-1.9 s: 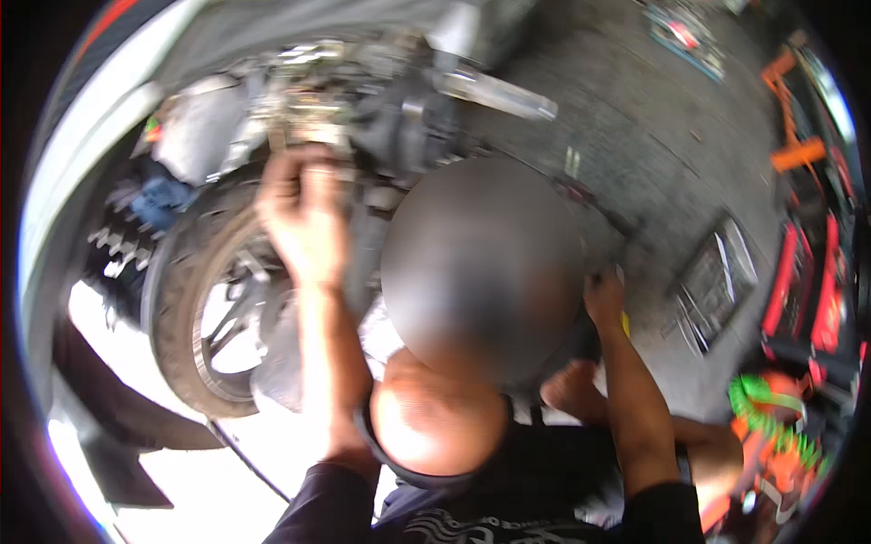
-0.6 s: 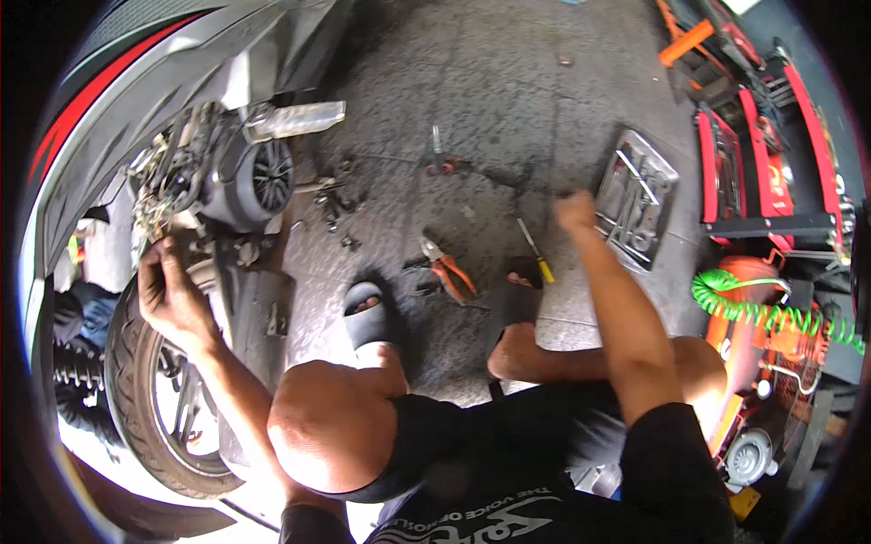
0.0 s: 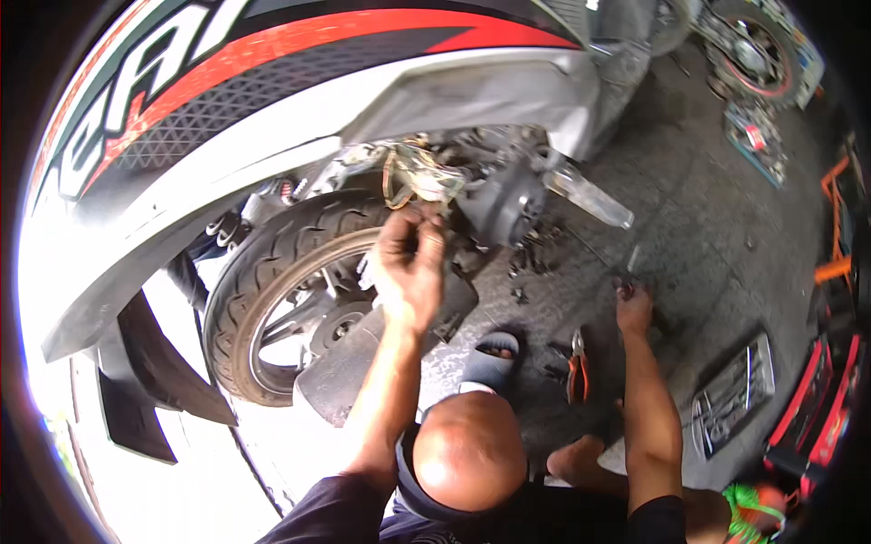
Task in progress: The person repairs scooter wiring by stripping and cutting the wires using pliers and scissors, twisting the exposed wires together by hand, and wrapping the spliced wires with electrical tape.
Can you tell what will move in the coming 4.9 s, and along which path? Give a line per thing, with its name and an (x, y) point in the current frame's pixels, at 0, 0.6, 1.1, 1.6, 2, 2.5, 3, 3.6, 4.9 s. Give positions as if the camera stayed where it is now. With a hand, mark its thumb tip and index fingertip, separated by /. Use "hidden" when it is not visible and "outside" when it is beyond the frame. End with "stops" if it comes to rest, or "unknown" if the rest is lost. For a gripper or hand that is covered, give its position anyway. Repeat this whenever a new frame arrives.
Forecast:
black-handled scissors: (629, 276) (671, 271) (478, 282) (496, 299) (495, 283) (475, 248) (482, 243) (486, 245) (481, 258)
left hand: (436, 220)/(437, 228) (436, 230)/(439, 223) (456, 235)/(461, 252) (465, 235)/(464, 249) (447, 234)/(438, 217) (481, 242)/(459, 247) (482, 239)/(458, 255) (485, 231)/(453, 252) (445, 245)/(455, 249)
right hand: (622, 290)/(632, 289) (652, 269)/(653, 269) (496, 315)/(510, 278) (490, 299)/(497, 285) (512, 323)/(524, 309) (507, 293)/(531, 276) (520, 280)/(540, 252) (501, 291)/(517, 273) (516, 300)/(531, 271)

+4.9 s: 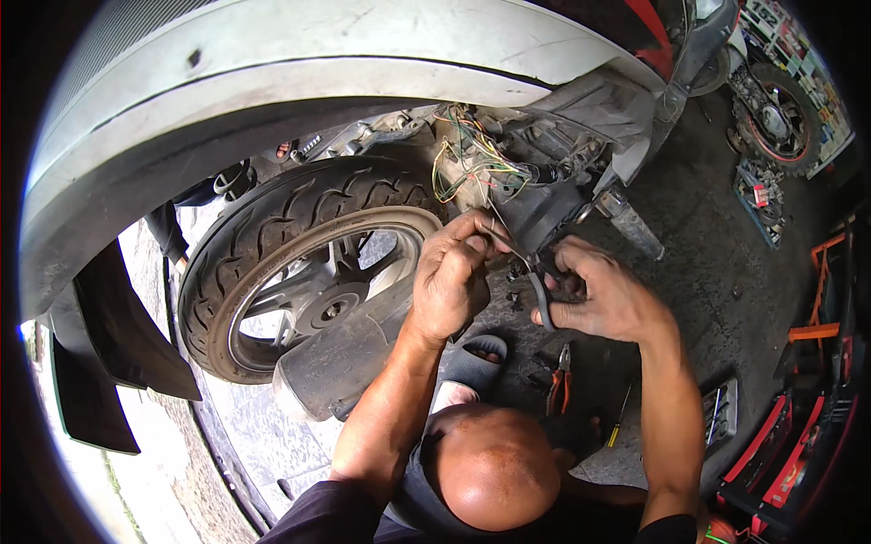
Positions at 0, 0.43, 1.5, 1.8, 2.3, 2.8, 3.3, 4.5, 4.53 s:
black-handled scissors: (531, 265) (540, 256) (534, 259) (531, 258) (591, 258) (602, 266) (592, 272) (551, 213) (551, 209)
left hand: (489, 242)/(498, 248) (496, 240)/(494, 248) (501, 247)/(493, 248) (517, 265)/(494, 257) (482, 250)/(479, 243) (455, 228)/(454, 201) (471, 193)/(452, 155) (486, 264)/(479, 250) (486, 263)/(480, 252)
right hand: (540, 311)/(559, 284) (556, 303)/(575, 284) (546, 292)/(565, 277) (541, 296)/(560, 280) (544, 282)/(551, 270) (553, 285)/(565, 262) (546, 295)/(557, 270) (518, 254)/(553, 219) (512, 248)/(551, 213)

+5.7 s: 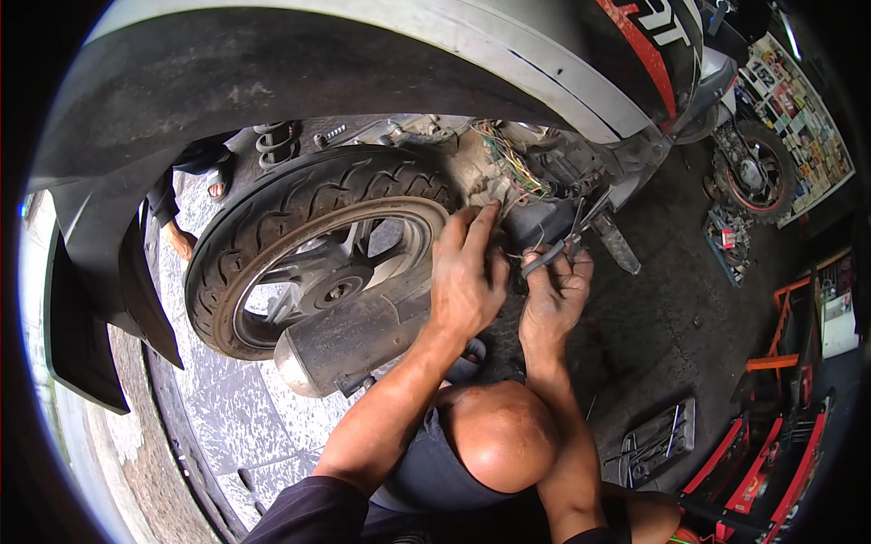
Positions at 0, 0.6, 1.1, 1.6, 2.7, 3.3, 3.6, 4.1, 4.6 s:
black-handled scissors: (569, 241) (594, 252) (578, 267) (566, 242) (570, 230) (571, 226) (570, 226) (568, 232) (590, 327)
left hand: (495, 255)/(500, 211) (509, 245)/(504, 233) (529, 216)/(523, 210) (531, 225)/(531, 213) (547, 205)/(543, 208) (554, 219)/(544, 208) (560, 229)/(547, 216) (559, 231)/(546, 218) (556, 273)/(557, 237)
right hand: (530, 254)/(563, 240) (547, 274)/(566, 251) (550, 298)/(574, 290) (562, 276)/(587, 263) (565, 267)/(588, 266) (563, 263)/(583, 271) (558, 261)/(579, 270) (550, 261)/(567, 268) (568, 325)/(558, 332)

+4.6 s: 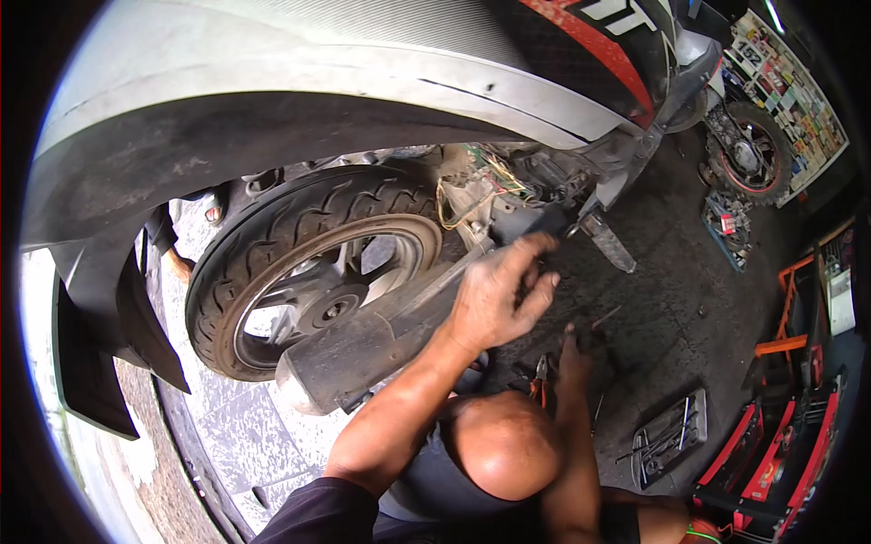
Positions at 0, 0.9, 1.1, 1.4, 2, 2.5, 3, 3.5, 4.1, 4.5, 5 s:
black-handled scissors: (591, 328) (572, 371) hidden hidden hidden hidden (579, 366) stops
bundle of multicolored scooter wires: (487, 177) (487, 170) (493, 171) (494, 170) (495, 170) (501, 176) stops
left hand: (547, 278)/(545, 243) (451, 237)/(448, 213) (453, 217)/(460, 197) (476, 193)/(466, 208) (494, 228)/(490, 211) (493, 232)/(488, 229) (501, 235)/(501, 227) (506, 231)/(507, 220) (506, 230)/(506, 222) (502, 231)/(510, 219) (506, 225)/(510, 216)
right hand: (569, 326)/(560, 334) (553, 386)/(562, 388) (558, 341)/(565, 341) (499, 264)/(500, 241) (511, 229)/(511, 224) (519, 220)/(531, 200) (525, 225)/(529, 223) (524, 231)/(530, 224) (532, 226)/(529, 216) (522, 219)/(527, 212) (526, 229)/(533, 217)

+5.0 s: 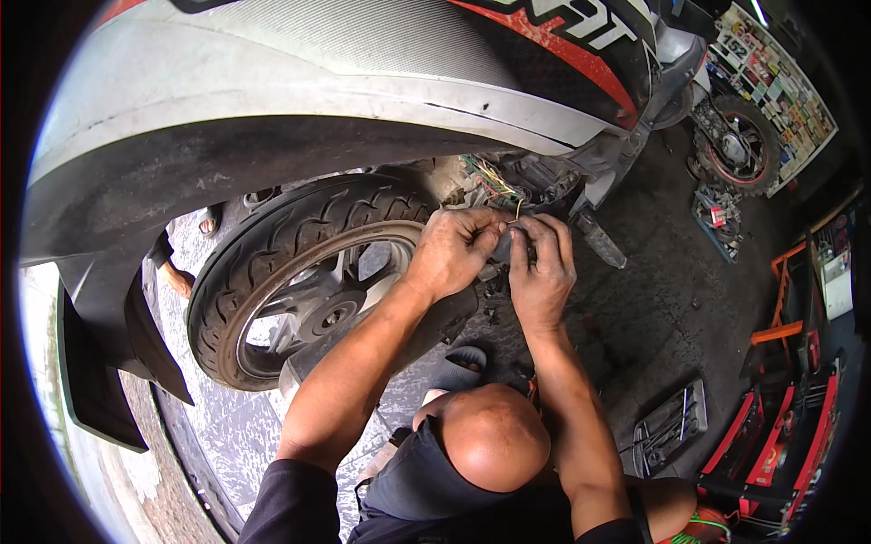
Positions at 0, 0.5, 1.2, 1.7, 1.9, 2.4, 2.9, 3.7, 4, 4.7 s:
left hand: (499, 227)/(502, 219) (498, 237)/(498, 232) (503, 224)/(503, 220) (505, 225)/(497, 224) (508, 231)/(501, 227) (493, 233)/(501, 219) (490, 244)/(506, 224) (484, 201)/(487, 214) (485, 201)/(488, 214) (483, 192)/(489, 198)
right hand: (517, 231)/(524, 219) (513, 224)/(511, 222) (515, 225)/(513, 224) (521, 223)/(511, 201) (521, 225)/(512, 208) (517, 228)/(514, 218) (523, 232)/(524, 223) (525, 227)/(528, 220) (527, 220)/(526, 210) (522, 217)/(524, 207)

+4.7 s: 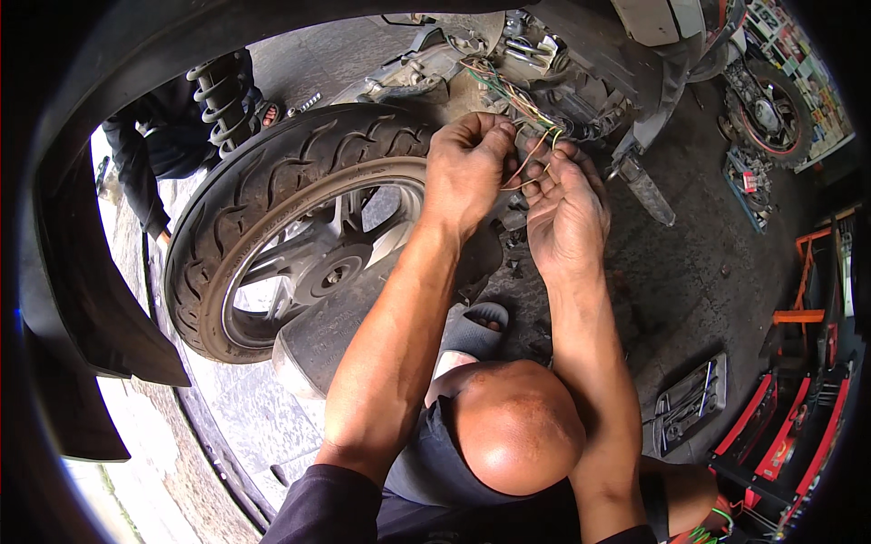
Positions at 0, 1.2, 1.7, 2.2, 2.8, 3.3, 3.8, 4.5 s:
left hand: (509, 125)/(516, 132) (501, 128)/(503, 122) (525, 144)/(528, 151) (523, 145)/(527, 155) (517, 147)/(518, 151) (533, 193)/(533, 167) (540, 185)/(538, 164) (527, 171)/(537, 158)
right hand: (558, 155)/(560, 144) (526, 158)/(526, 147) (516, 166)/(513, 159) (516, 171)/(511, 167) (522, 180)/(520, 166) (545, 172)/(547, 163) (554, 170)/(556, 161) (554, 165)/(540, 174)

